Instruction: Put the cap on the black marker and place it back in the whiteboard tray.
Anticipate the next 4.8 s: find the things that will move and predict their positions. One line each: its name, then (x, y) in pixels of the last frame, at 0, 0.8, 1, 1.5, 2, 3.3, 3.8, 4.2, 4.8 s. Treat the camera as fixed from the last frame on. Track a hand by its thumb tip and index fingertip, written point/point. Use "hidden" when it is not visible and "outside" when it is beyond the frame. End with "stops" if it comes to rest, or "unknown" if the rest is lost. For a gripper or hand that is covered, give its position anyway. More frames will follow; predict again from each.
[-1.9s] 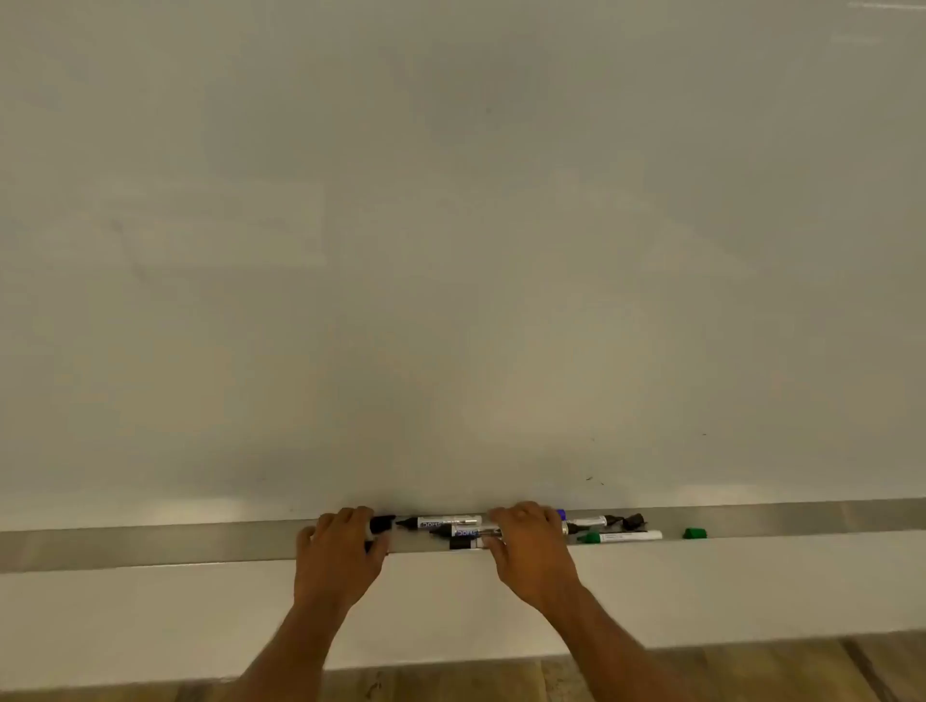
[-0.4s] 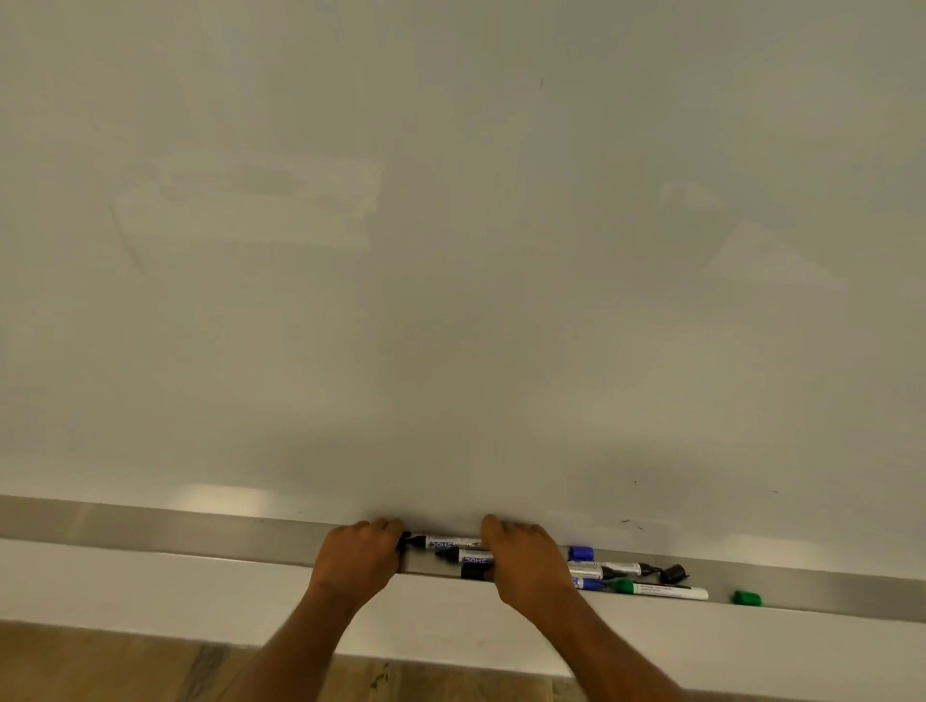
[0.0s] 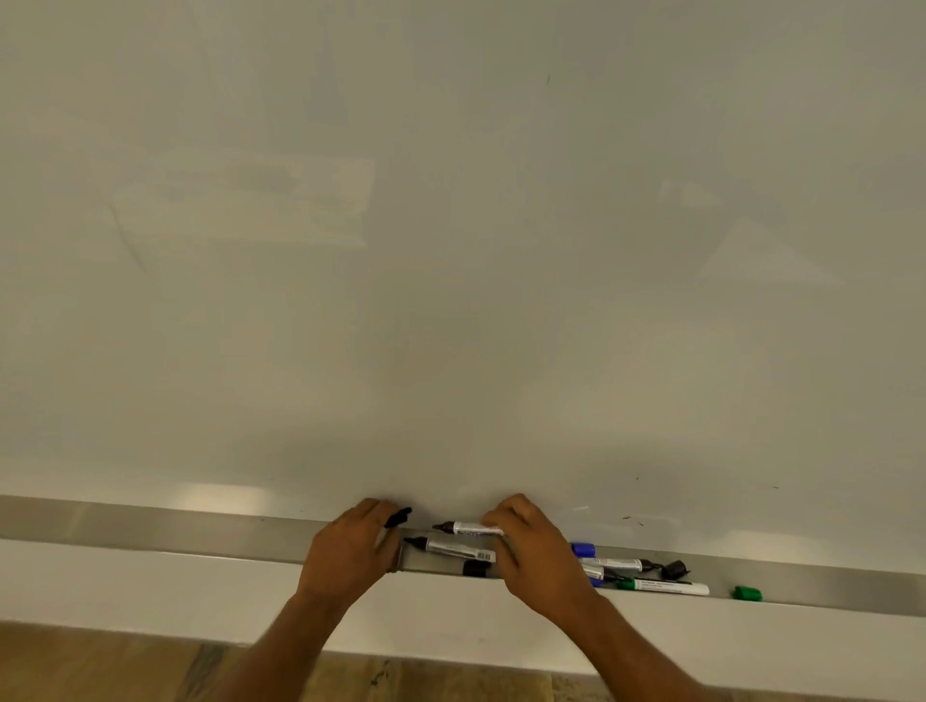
black marker: (482, 530) (497, 528) (497, 532) (502, 535) (484, 528) (405, 539) stops
black marker: (451, 549) (451, 549) (451, 549) (451, 549) (451, 549) (443, 545) (466, 536) (479, 538) (488, 548)
black marker cap: (398, 517) (442, 518) (450, 525) (457, 526) (441, 523) (365, 537) stops
black marker cap: hidden hidden hidden hidden hidden (375, 559) (389, 555) (421, 530) (445, 543)
left hand: (396, 537)/(399, 515) (427, 536)/(443, 511) (439, 530)/(454, 519) (446, 523)/(460, 515) (428, 526)/(444, 515) (379, 563)/(378, 552) (393, 563)/(399, 552) (419, 539)/(429, 525) (440, 548)/(456, 537)
right hand: (490, 538)/(479, 520) (516, 535)/(504, 520) (511, 541)/(501, 524) (503, 542)/(494, 528) (486, 534)/(481, 517) (475, 564)/(455, 531) (485, 561)/(466, 530) (499, 552)/(483, 528) (492, 553)/(484, 534)

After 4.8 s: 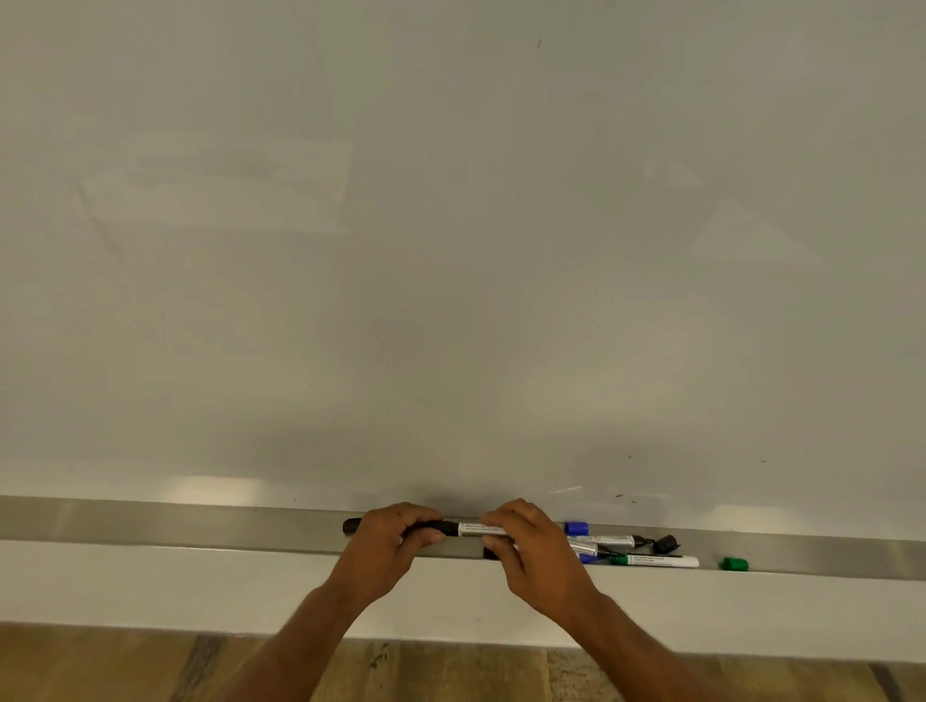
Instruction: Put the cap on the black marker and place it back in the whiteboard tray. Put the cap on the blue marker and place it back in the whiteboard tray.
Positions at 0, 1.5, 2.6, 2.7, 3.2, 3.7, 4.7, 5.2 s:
black marker: (485, 530) (435, 542) (428, 546) stops
black marker: (579, 547) (562, 542) (560, 549) (549, 550) (511, 545) stops
black marker cap: (441, 527) (393, 540) (391, 548) stops
black marker cap: (666, 544) (666, 544) (666, 544) (666, 544) (673, 542) (684, 538) (575, 523) (548, 537)
left hand: (436, 532)/(452, 520) (386, 552)/(394, 535) (550, 550)/(557, 525) (551, 558)/(560, 535) (533, 550)/(532, 538) (526, 549)/(527, 518) (514, 545)/(518, 523) (520, 545)/(522, 526)
right hand: (488, 535)/(480, 517) (560, 544)/(544, 527) (556, 532)/(551, 513) (552, 541)/(549, 523) (648, 535)/(650, 536) (665, 531)/(675, 566) (587, 534)/(576, 513) (562, 543)/(552, 527)

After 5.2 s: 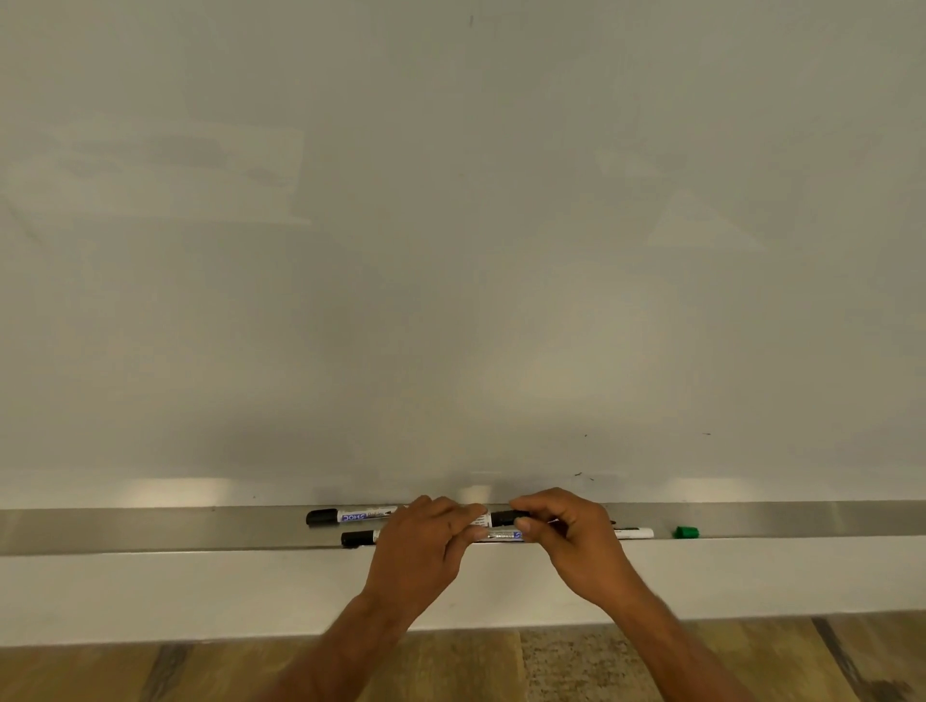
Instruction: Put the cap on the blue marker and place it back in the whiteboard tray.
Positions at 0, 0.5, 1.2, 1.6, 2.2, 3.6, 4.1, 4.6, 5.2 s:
black marker: (470, 521) (465, 523) (473, 526) (491, 507) (461, 514) (489, 513) stops
black marker cap: (509, 517) (502, 521) (510, 492) (459, 503) hidden (431, 521) stops
left hand: (481, 527)/(484, 508) (474, 528)/(479, 514) (493, 542)/(483, 493) (443, 542)/(433, 539) (452, 552)/(446, 540) (551, 527)/(561, 513) (555, 530)/(564, 509) (549, 527)/(560, 505) (560, 515)/(560, 505)
right hand: (523, 522)/(513, 507) (512, 526)/(504, 509) (487, 510)/(484, 492) (493, 529)/(469, 493) (474, 525)/(463, 511) (636, 533)/(636, 509) (625, 538)/(633, 515) stops

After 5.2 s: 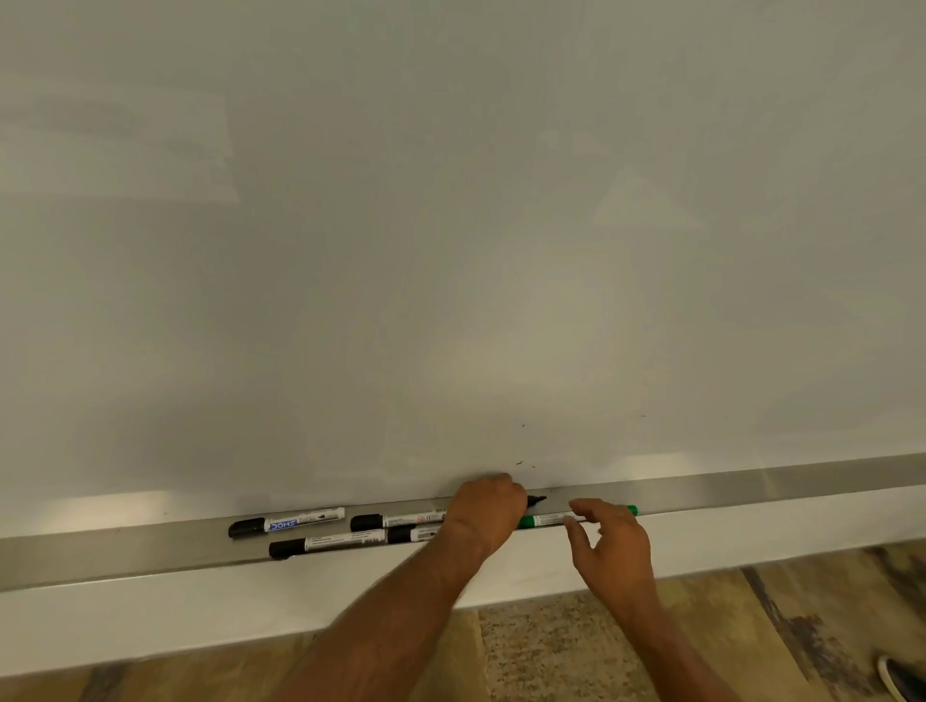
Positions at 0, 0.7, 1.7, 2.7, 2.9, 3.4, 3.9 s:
black marker: (521, 504) (516, 501) (509, 514) (479, 527) (476, 528) (470, 540) (467, 528)
black marker cap: (398, 534) hidden (407, 535) (424, 517) (429, 523) stops
left hand: (503, 505)/(503, 495) (488, 519)/(472, 502) (414, 549)/(403, 529) (417, 517)/(427, 504) (420, 524)/(429, 508) (423, 536)/(436, 520) (423, 526)/(434, 515)
right hand: (568, 526)/(571, 506) (516, 485)/(504, 483) (492, 513)/(485, 506) (460, 539)/(456, 515) (454, 541)/(449, 518) (448, 543)/(442, 536) (448, 541)/(443, 523)

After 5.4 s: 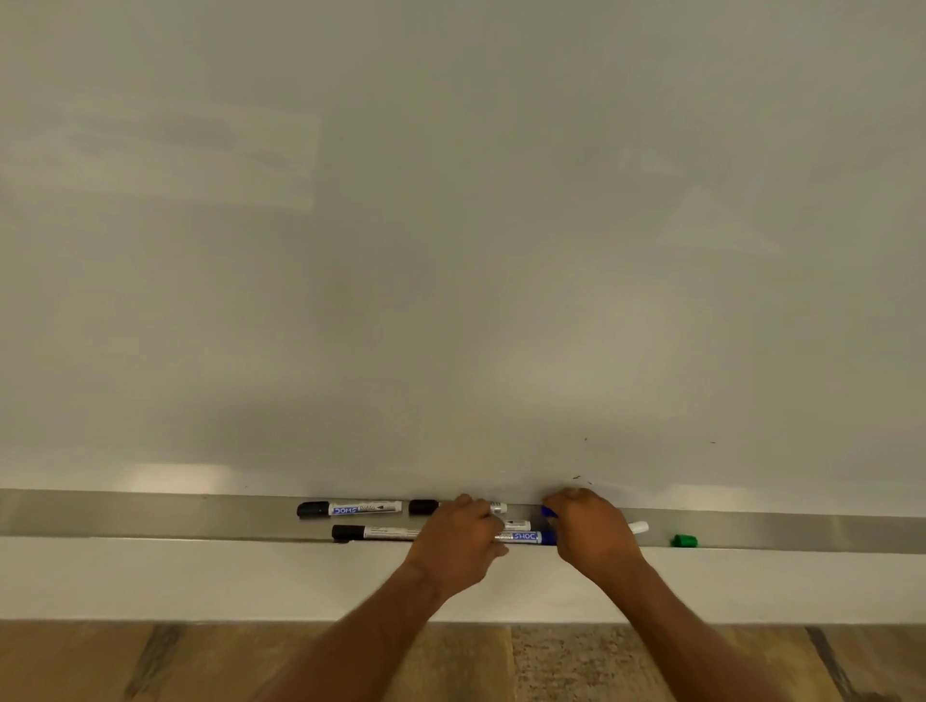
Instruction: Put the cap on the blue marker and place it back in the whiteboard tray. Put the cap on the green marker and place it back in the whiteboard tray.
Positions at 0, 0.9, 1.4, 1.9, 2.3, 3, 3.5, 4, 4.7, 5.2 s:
blue marker cap: (548, 511) (591, 519) (574, 523) (558, 524) (553, 526) (540, 549) (535, 490) (487, 536) stops
left hand: (504, 540)/(500, 521) (508, 538)/(506, 515) (495, 529)/(497, 510) (491, 533)/(498, 512) (479, 540)/(497, 505) (482, 528)/(489, 530) (515, 542)/(519, 534) (471, 534)/(466, 518) (565, 532)/(559, 518) (607, 531)/(601, 517)
right hand: (552, 529)/(545, 518) (590, 530)/(582, 508) (579, 532)/(575, 510) (562, 533)/(559, 514) (563, 531)/(558, 511) (547, 559)/(543, 540) (519, 524)/(519, 502) (514, 537)/(505, 527) (640, 536)/(632, 519) (676, 530)/(682, 531)

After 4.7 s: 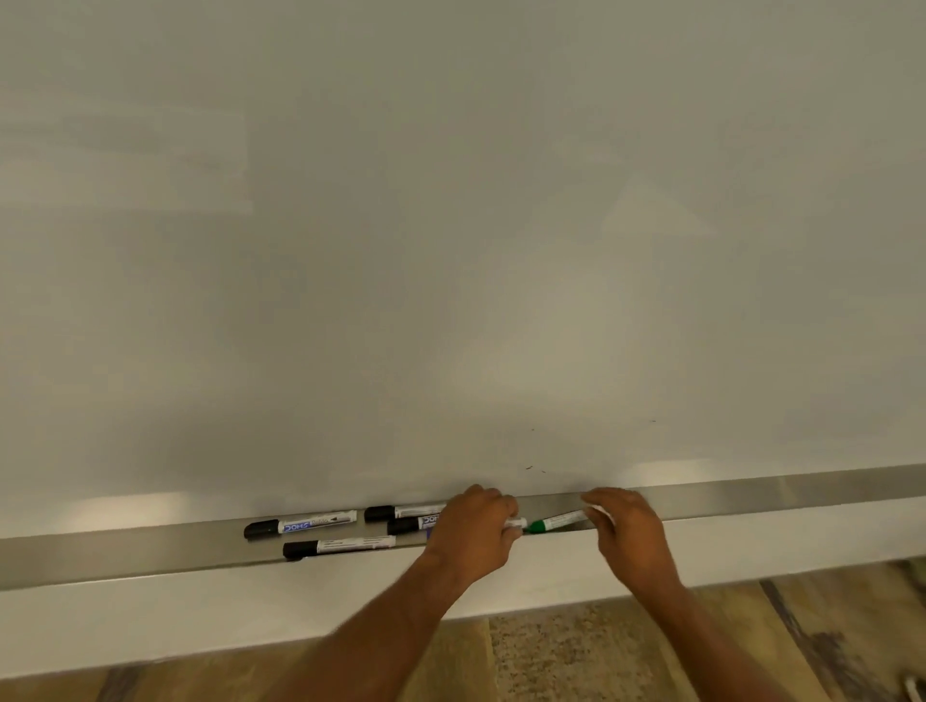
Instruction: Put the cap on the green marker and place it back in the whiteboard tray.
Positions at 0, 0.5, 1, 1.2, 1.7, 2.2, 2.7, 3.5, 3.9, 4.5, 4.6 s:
green marker: (566, 520) (566, 520) (568, 511) (581, 498) (525, 484) (435, 491) (419, 498) (413, 487) (456, 482) (504, 532) (504, 532)
green marker cap: (640, 518) (644, 516) (644, 504) (644, 499) (584, 505) (513, 495) (475, 494) (478, 477) (487, 445) (469, 534) (470, 533)
left hand: (520, 522)/(514, 509) (561, 516)/(556, 503) (540, 516)/(559, 496) (553, 513)/(572, 483) (541, 502)/(531, 484) (462, 495)/(440, 487) (444, 496)/(426, 494) (438, 487)/(424, 483) (445, 506)/(438, 495) (326, 537)/(315, 520) (332, 541)/(320, 521)
right hand: (593, 517)/(585, 502) (626, 508)/(633, 507) (628, 507)/(628, 510) (628, 498)/(630, 489) (581, 503)/(578, 499) (518, 512)/(520, 488) (488, 502)/(485, 482) (472, 487)/(473, 464) (475, 466)/(471, 443) (493, 533)/(482, 521) (497, 533)/(486, 519)

